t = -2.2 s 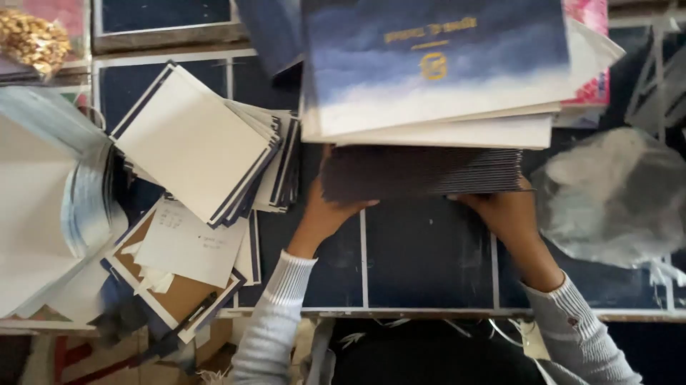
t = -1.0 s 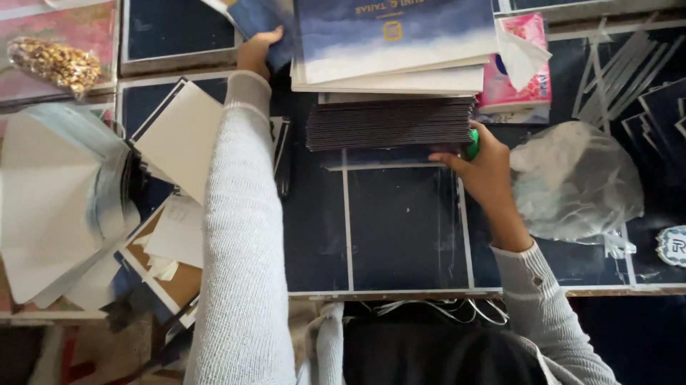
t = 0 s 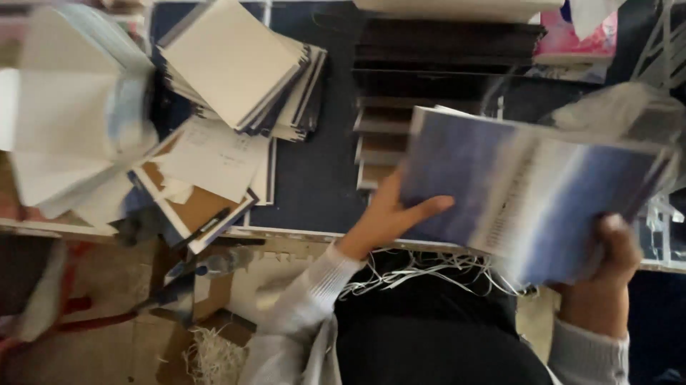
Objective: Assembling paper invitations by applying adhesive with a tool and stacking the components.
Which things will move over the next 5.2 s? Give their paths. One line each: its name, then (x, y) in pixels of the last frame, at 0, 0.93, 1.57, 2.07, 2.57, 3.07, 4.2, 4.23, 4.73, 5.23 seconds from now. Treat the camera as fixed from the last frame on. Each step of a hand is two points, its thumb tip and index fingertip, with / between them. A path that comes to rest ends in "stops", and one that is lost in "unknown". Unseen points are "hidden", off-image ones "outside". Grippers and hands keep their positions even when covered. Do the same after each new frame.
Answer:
green utility knife: (557, 185) (642, 362) (537, 128) (532, 99) (539, 118) (508, 261) (468, 272) (464, 278) (605, 287) (545, 324)
stack of dark blue invitation covers: (434, 70) (423, 97) (428, 79) (433, 100) (430, 116) stops
blue and white gatefold insert: (227, 62) (227, 62) (227, 62) (227, 62) (227, 62) (231, 91) (507, 170) (498, 199) (342, 200) (398, 229)
white tape backing strips: hidden hidden hidden hidden hidden hidden hidden hidden (505, 195) (459, 313)
left hand: (447, 201)/(438, 156) (440, 135)/(462, 136) (407, 80)/(335, 35) (411, 88)/(353, 47) (313, 81)/(280, 57) (233, 104)/(215, 131) (418, 242)/(435, 225) (412, 255)/(441, 223) (273, 208)/(259, 191) unknown
right hand: (608, 220)/(595, 195) (641, 253)/(627, 270) (497, 109)/(534, 79) (471, 104)/(554, 63) (491, 121)/(520, 116) (447, 250)/(462, 225) (421, 263)/(427, 262) (419, 267)/(423, 268) (554, 272)/(567, 274) (519, 329)/(535, 318)

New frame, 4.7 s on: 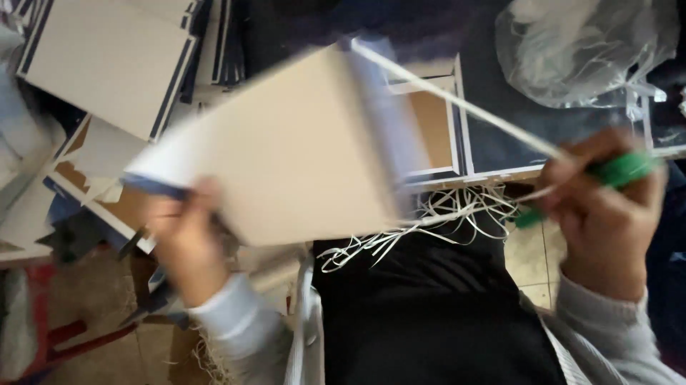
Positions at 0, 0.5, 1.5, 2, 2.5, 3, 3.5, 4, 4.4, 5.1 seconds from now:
green utility knife: (595, 184) (537, 243) (614, 209) (530, 160) (464, 141) stops
blue and white gatefold insert: (289, 155) (357, 175) (480, 210) (408, 167) (381, 147) (381, 141) stops
white tape backing strips: (472, 109) (450, 252) hidden hidden hidden hidden hidden hidden hidden hidden
right hand: (536, 181)/(552, 180) (512, 254)/(526, 240) (561, 192)/(603, 177) (483, 147)/(509, 118) (443, 132)/(451, 105) (444, 123)/(451, 100) (443, 124)/(447, 105) stops

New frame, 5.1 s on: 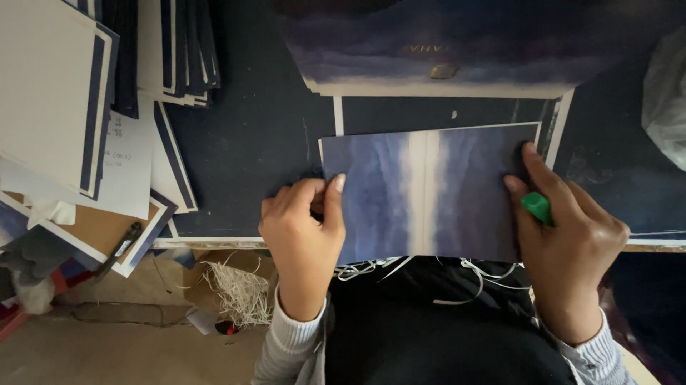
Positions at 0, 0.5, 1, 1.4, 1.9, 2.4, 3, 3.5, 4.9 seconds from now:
green utility knife: (538, 207) (537, 208) (533, 207) (528, 208) (600, 220) (629, 215) (440, 173) (332, 223) (391, 170)
blue and white gatefold insert: (424, 195) (423, 196) (424, 196) (423, 195) (426, 198) (418, 191) (419, 199) (420, 205) (443, 194)
left hand: (339, 181)/(330, 202) (340, 184)/(330, 209) (343, 186)/(330, 206) (342, 184)/(328, 206) (346, 177)/(318, 198) (348, 176)/(316, 203) (372, 259)/(337, 222) (328, 302)/(273, 229) (355, 247)/(306, 238)
right hand: (506, 176)/(529, 153) (508, 177)/(527, 152) (513, 175)/(529, 150) (516, 174)/(527, 148) (526, 223)/(555, 161) (601, 230)/(644, 177) (451, 183)/(454, 188) (358, 220)/(310, 220) (421, 210)/(408, 190)

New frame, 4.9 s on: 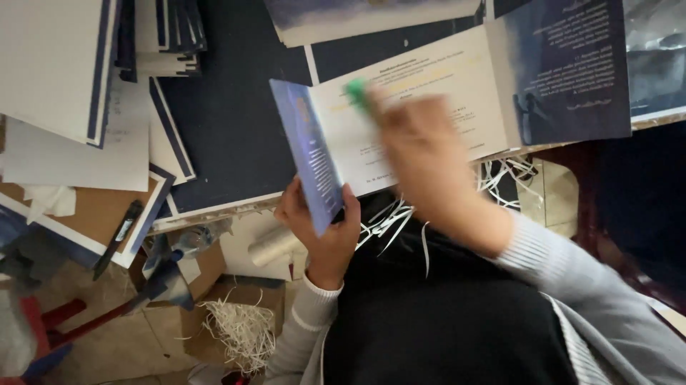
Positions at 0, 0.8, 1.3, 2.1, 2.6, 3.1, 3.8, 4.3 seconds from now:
green utility knife: (364, 99) (604, 86) (407, 109) (470, 115) (459, 160) (473, 180) (447, 305) outside
blue and white gatefold insert: (413, 107) (445, 100) (415, 113) (419, 118) hidden hidden (306, 135) (306, 135)
blue and white gatefold insert: (54, 66) (54, 66) (54, 66) (54, 66) (54, 66) outside (551, 90) (278, 162)
left hand: (348, 188)/(300, 180) (385, 156)/(363, 140) outside outside (338, 136)/(347, 118) (27, 167)/(68, 169) (384, 338)/(429, 174) (191, 206)/(152, 174)
right hand: (399, 133)/(382, 114) (620, 125)/(616, 115) (438, 126)/(430, 99) (485, 119)/(461, 114) (456, 150)/(442, 131) (421, 151)/(436, 130) (413, 262)/(423, 256) (653, 154)/outside

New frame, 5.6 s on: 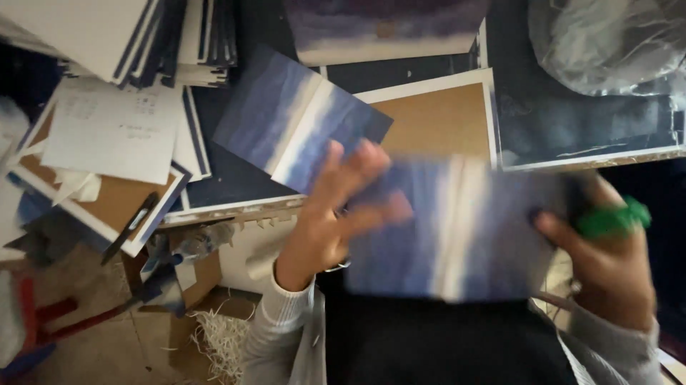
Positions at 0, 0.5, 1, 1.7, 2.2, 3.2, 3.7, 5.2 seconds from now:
green utility knife: (611, 220) hidden hidden (507, 137) (496, 128) (499, 127) (500, 128) (540, 129)
blue and white gatefold insert: (300, 126) (284, 123) (252, 142) (243, 163) stops
blue and white gatefold insert: (456, 228) (524, 225) (570, 223) (423, 125) (418, 115) (414, 120) (414, 124) (411, 125)
left hand: (357, 197)/(403, 202) (289, 149)/(277, 105) (336, 157)/(333, 148) (357, 142)/(341, 158) (352, 133)/(338, 149) (351, 123)/(339, 136) (353, 122)/(337, 139) (367, 155)/(329, 138)

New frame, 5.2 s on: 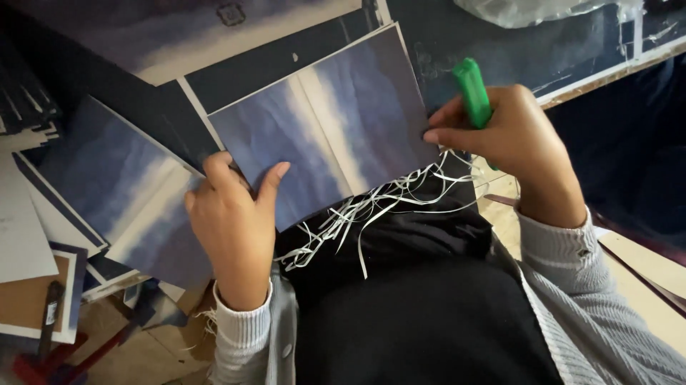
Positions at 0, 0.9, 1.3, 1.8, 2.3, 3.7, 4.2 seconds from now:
green utility knife: (473, 93) (373, 40) (221, 139) (313, 258) hidden (386, 117) (326, 170)
blue and white gatefold insert: (322, 128) (328, 138) (326, 135) (316, 151) (335, 133) (321, 146) (319, 150)
left hand: (287, 169)/(232, 166) (300, 170)/(235, 188) (302, 221)/(234, 223) (303, 217)/(244, 170) (266, 221)/(243, 209) (276, 146)/(247, 126) unknown
right hand: (426, 139)/(435, 129) (374, 32)/(412, 54) (267, 136)/(210, 134) (332, 257)/(318, 239) unknown

